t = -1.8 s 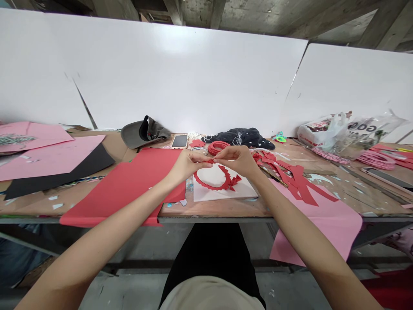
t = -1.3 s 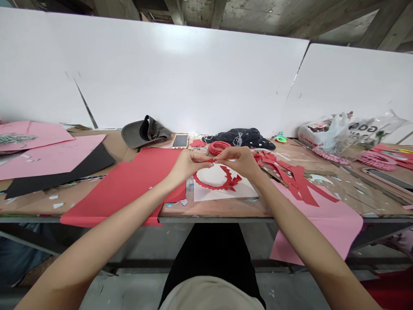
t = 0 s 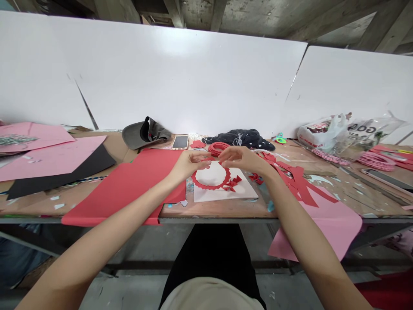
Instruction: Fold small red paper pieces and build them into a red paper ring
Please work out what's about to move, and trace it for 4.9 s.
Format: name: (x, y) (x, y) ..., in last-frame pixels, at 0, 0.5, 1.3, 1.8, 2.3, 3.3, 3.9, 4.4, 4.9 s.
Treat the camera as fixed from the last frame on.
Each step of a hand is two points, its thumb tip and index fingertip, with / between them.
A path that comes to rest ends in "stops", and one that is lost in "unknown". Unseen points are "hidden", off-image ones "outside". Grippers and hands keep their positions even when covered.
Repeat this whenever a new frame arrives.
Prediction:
thin red paper ring: (211, 173) (210, 167) (210, 164) (209, 165) (210, 167) (221, 144) (221, 150) (221, 143) (220, 135)
left hand: (214, 164)/(214, 155) (211, 157)/(213, 150) (210, 158)/(214, 152) (211, 157)/(213, 150) (211, 157)/(212, 149) (219, 139)/(220, 137) (216, 147)/(216, 145) (216, 139)/(218, 137) (214, 129)/(217, 124)
right hand: (221, 165)/(219, 161) (220, 166)/(221, 160) (213, 158)/(213, 156) (213, 158)/(208, 153) (218, 158)/(211, 148) unknown

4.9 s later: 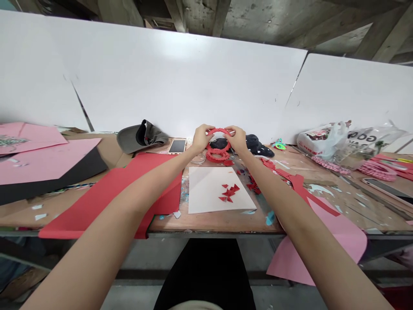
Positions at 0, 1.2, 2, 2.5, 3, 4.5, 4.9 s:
thin red paper ring: (219, 141) (217, 137) (217, 143) (219, 152) (218, 152) (206, 161) (207, 161)
right hand: (224, 136)/(223, 131) (222, 130)/(222, 125) (222, 139)/(221, 136) (223, 151)/(222, 149) (223, 149)/(221, 149) (213, 162)/(211, 159) (214, 164)/(211, 161)

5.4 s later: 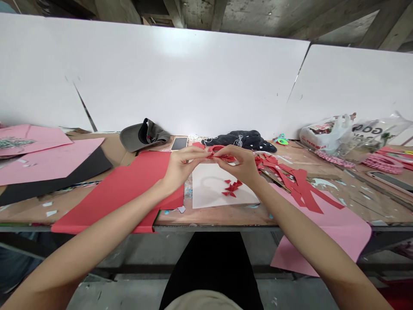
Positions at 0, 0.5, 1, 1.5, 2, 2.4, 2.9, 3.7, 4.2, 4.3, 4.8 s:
thin red paper ring: (210, 156) (211, 157) (210, 164) (211, 172) (212, 164) (216, 157) (223, 148) (223, 142) (219, 147) stops
left hand: (206, 159)/(213, 154) (208, 160)/(214, 155) (210, 161)/(215, 157) (212, 160)/(214, 153) (204, 145)/(208, 146) (209, 135)/(214, 140) (210, 138)/(212, 139) (210, 127)/(211, 131) unknown
right hand: (218, 159)/(214, 159) (218, 160)/(216, 160) (215, 164)/(216, 162) (216, 158)/(213, 159) (220, 146)/(219, 148) (227, 138)/(221, 142) (240, 133)/(231, 134) (238, 131)/(234, 127) (228, 144)/(228, 141) (228, 146)/(228, 142) (224, 152)/(225, 148)

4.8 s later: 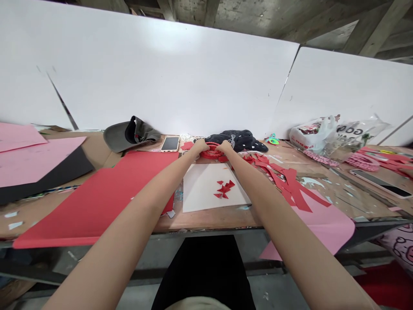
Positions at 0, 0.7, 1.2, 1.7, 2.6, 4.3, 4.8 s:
right hand: (217, 152)/(217, 148) (216, 149)/(216, 145) (214, 145)/(213, 139) (215, 143)/(214, 141) (214, 143)/(215, 142) (212, 146)/(214, 144) unknown

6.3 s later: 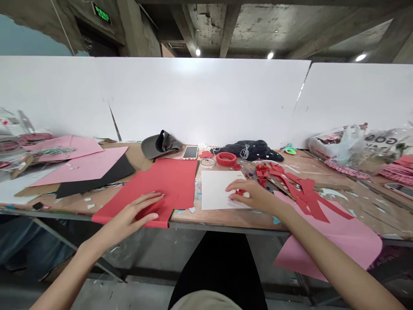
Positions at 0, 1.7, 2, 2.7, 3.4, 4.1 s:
right hand: (231, 195)/(226, 194) (215, 223)/(205, 217) (208, 217)/(197, 216) (183, 212)/(178, 193) (182, 205)/(175, 197) (197, 167)/(187, 174)

